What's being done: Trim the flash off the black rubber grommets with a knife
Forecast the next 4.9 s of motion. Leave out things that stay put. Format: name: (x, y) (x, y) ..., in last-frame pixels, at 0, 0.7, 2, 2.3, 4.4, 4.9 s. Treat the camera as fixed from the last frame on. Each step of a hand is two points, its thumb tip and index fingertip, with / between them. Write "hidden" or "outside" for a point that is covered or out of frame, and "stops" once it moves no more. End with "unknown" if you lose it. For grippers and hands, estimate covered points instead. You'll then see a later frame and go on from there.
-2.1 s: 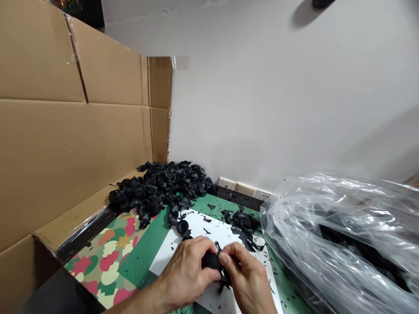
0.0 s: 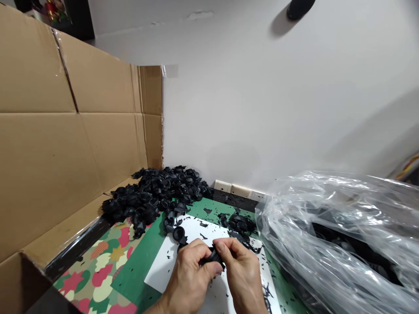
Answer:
black rubber grommet: (213, 256) (212, 254) (221, 277) (201, 266) (205, 284) (208, 271)
left hand: (217, 266)/(213, 278) (223, 264)/(212, 269) (227, 297)/(223, 277) (210, 285)/(206, 268) (210, 305)/(206, 277) (213, 290)/(209, 264)
right hand: (216, 241)/(213, 247) (224, 250)/(221, 249) (223, 263)/(221, 275) (264, 246)/(266, 255) unknown

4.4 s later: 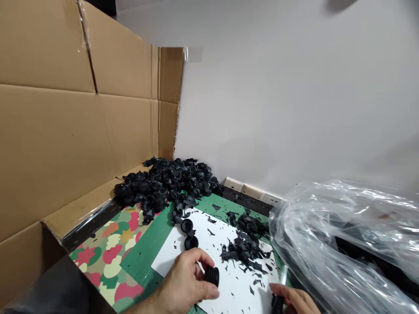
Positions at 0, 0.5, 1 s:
black rubber grommet: (211, 276) (215, 264) (219, 266)
left hand: (215, 296)/(212, 269) (219, 283)/(216, 257) (221, 283)/(226, 262)

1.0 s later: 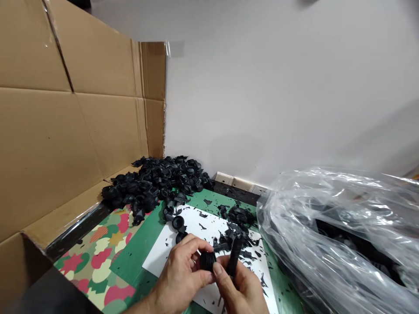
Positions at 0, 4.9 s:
black rubber grommet: (208, 261) (205, 269)
left hand: (210, 277)/(215, 256) (212, 286)/(217, 257)
right hand: (217, 260)/(215, 267) (213, 266)/(212, 281)

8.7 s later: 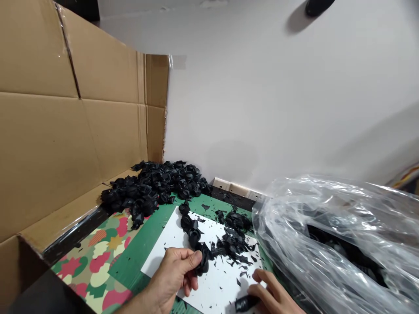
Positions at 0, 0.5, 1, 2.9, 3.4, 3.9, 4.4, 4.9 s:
black-handled craft knife: hidden (254, 276) (244, 281) (275, 302) hidden hidden hidden hidden
black rubber grommet: hidden hidden hidden (209, 248) (203, 257) (206, 260) (201, 248) (200, 241)
left hand: (205, 249)/(197, 269) (208, 254)/(201, 262) (208, 260)/(201, 269) (209, 252)/(203, 253) (208, 272)/(205, 247) (204, 277)/(205, 254) (202, 229)/(196, 235) (207, 246)/(193, 246)

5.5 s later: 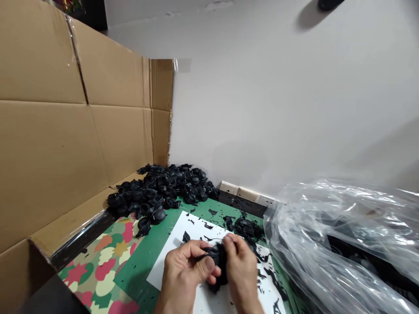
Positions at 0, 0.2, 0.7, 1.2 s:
left hand: (218, 255)/(213, 262) (211, 255)/(206, 258) (214, 272)/(210, 244) (214, 263)/(208, 246)
right hand: (231, 235)/(229, 240) (250, 232)/(250, 234) (234, 255)/(229, 256) (223, 267)/(220, 253)

